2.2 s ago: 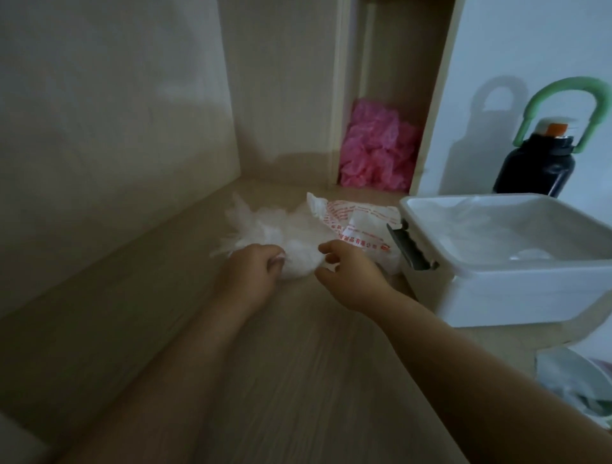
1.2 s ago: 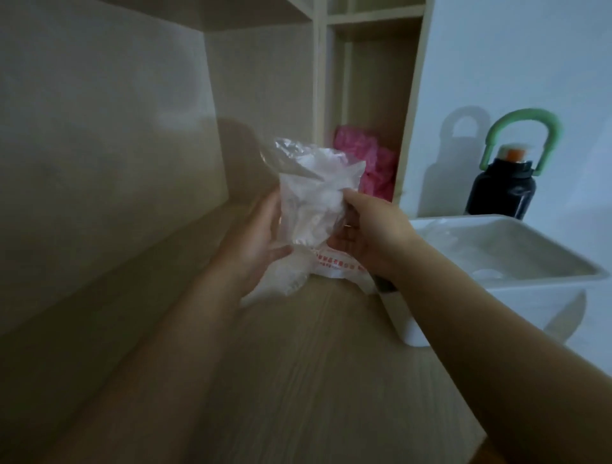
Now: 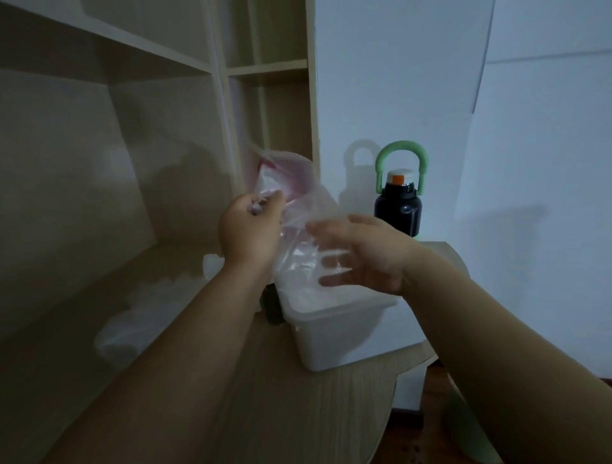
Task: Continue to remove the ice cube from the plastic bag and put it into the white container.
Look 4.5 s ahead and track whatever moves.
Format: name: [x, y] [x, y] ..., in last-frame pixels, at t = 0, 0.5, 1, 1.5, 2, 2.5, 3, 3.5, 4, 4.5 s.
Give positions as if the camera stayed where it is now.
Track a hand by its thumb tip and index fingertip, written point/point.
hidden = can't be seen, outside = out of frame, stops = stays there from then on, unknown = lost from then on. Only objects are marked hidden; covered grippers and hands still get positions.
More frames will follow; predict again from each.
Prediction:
clear plastic glove: [298, 215] [331, 250] [356, 277] [352, 286] hidden hidden hidden hidden hidden hidden
clear plastic glove: hidden hidden hidden hidden hidden [154, 312] [170, 304] [236, 219] [288, 201] [346, 264]
left hand: [281, 192]/[280, 208] [293, 229]/[262, 216] [336, 300]/[343, 283] [340, 296]/[346, 270] [189, 283]/[190, 269] [172, 335]/[178, 347] [194, 342]/[186, 318] [224, 238]/[229, 230] [273, 206]/[279, 217] [302, 210]/[267, 166]
right hand: [299, 230]/[305, 232] [377, 221]/[375, 232] [358, 237]/[367, 218] [364, 292]/[359, 257] [204, 267]/[211, 245] [211, 335]/[217, 312] [202, 276]/[202, 298] [257, 220]/[241, 231] [312, 212]/[328, 210] [392, 237]/[400, 227]

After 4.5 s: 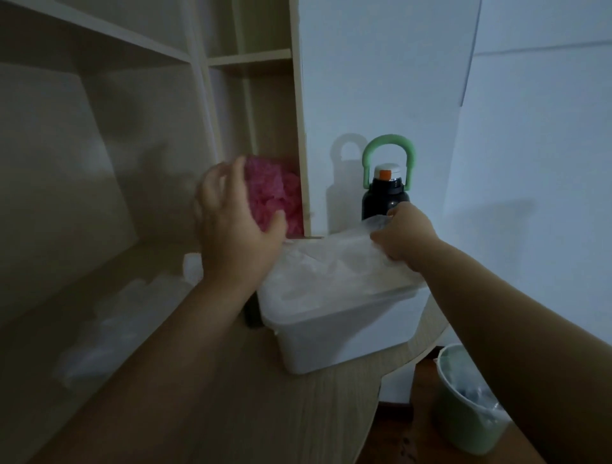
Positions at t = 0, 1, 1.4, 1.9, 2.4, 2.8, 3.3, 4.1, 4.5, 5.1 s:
clear plastic glove: [330, 263] [333, 283] [331, 286] hidden hidden hidden hidden hidden hidden hidden
clear plastic glove: hidden hidden hidden hidden [142, 332] [159, 283] [190, 265] [274, 227] [297, 258] [308, 245]
left hand: [280, 208]/[243, 161] [321, 298]/[323, 268] [323, 273]/[325, 253] [174, 320]/[173, 300] [142, 312]/[150, 326] [157, 285]/[173, 286] [205, 271]/[203, 262] [250, 225]/[249, 228] [289, 230]/[287, 234] [278, 221]/[293, 230]
right hand: [378, 234]/[385, 224] [340, 290]/[335, 259] [343, 281]/[342, 243] [176, 290]/[174, 275] [144, 349]/[154, 325] [181, 275]/[171, 287] [186, 223]/[178, 268] [317, 216]/[312, 223] [307, 214]/[312, 188] [343, 208]/[353, 211]

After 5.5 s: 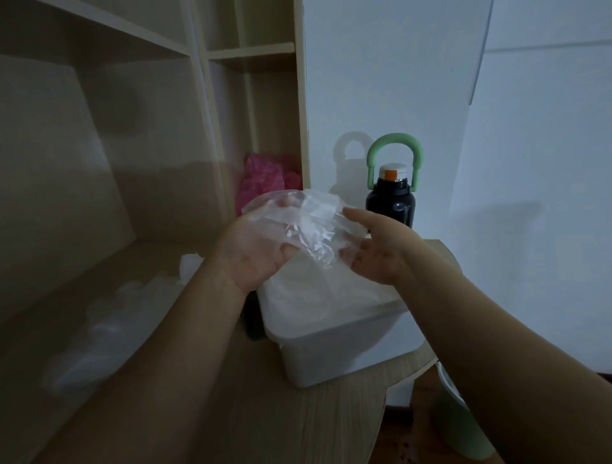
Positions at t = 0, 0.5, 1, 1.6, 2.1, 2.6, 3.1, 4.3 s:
clear plastic glove: [306, 228] [325, 261] [343, 291] hidden hidden hidden hidden hidden
clear plastic glove: hidden hidden hidden hidden hidden [120, 327] [166, 328] [142, 355]
left hand: [287, 210]/[302, 201] [274, 226]/[264, 207] [325, 314]/[338, 287] [209, 259]/[214, 251] [141, 346]/[133, 330] [127, 344]/[135, 345] [150, 327]/[150, 325] [94, 334]/[87, 338]
right hand: [335, 218]/[337, 227] [377, 243]/[385, 234] [353, 289]/[354, 264] [250, 250]/[258, 241] [197, 350]/[202, 326] [191, 340]/[194, 322] [179, 331]/[173, 339] [185, 350]/[182, 345]

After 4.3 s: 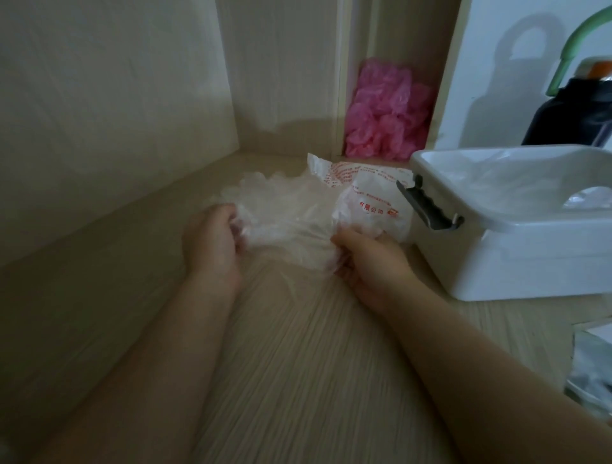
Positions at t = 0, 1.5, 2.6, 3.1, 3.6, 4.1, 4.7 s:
clear plastic glove: [292, 232] [492, 149] [537, 192] hidden hidden hidden hidden
left hand: [237, 208]/[235, 208] [434, 84]/[435, 69] [534, 171]/[512, 155] [280, 209]/[274, 192] [260, 232]/[244, 230] [266, 236]/[266, 229] [285, 239]/[277, 218]
right hand: [327, 240]/[326, 232] [540, 131]/[535, 126] [541, 167]/[535, 136] [324, 174]/[319, 157] [327, 252]/[325, 234] [328, 251]/[325, 235] [310, 215]/[307, 222]

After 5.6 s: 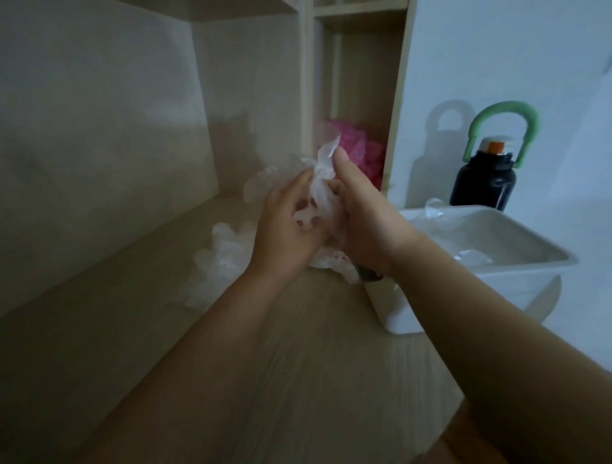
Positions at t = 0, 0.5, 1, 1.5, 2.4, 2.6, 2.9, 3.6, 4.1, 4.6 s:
clear plastic glove: [316, 187] [367, 169] [390, 176] [429, 221] [442, 247] [437, 260] [426, 251] hidden hidden hidden
clear plastic glove: hidden hidden hidden hidden hidden hidden hidden [242, 261] [248, 256] [277, 192]
left hand: [336, 211]/[330, 176] [394, 177]/[340, 150] [371, 175]/[375, 169] [331, 174]/[295, 155] [421, 258]/[418, 253] [401, 271]/[416, 256] [421, 207]/[421, 197] [257, 288]/[263, 286] [265, 276]/[259, 251] [253, 205]/[268, 204]
right hand: [318, 154]/[289, 192] [357, 220]/[342, 191] [422, 182]/[417, 175] [489, 224]/[498, 220] [462, 271]/[439, 232] [468, 277]/[451, 259] [441, 237]/[435, 200] [280, 276]/[281, 258] [265, 273]/[265, 286] [298, 192]/[288, 195]

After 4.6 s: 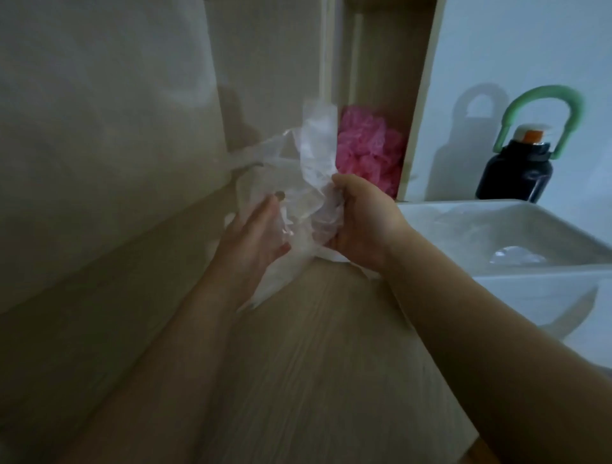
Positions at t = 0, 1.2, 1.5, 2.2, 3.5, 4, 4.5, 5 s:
clear plastic glove: [301, 182] [469, 228] [490, 244] hidden hidden hidden hidden hidden
clear plastic glove: hidden hidden hidden hidden [255, 255] [278, 261] [300, 260] [300, 259]
left hand: [277, 195]/[291, 194] [443, 167]/[439, 143] [474, 237]/[470, 224] [426, 182]/[438, 172] [256, 284]/[254, 297] [299, 281]/[284, 251] [291, 271]/[291, 257] [311, 298]/[315, 285]
right hand: [323, 182]/[312, 185] [540, 223]/[547, 232] [514, 194]/[520, 163] [444, 192]/[444, 193] [303, 280]/[306, 264] [300, 277]/[295, 287] [315, 270]/[293, 274] [295, 275]/[293, 280]

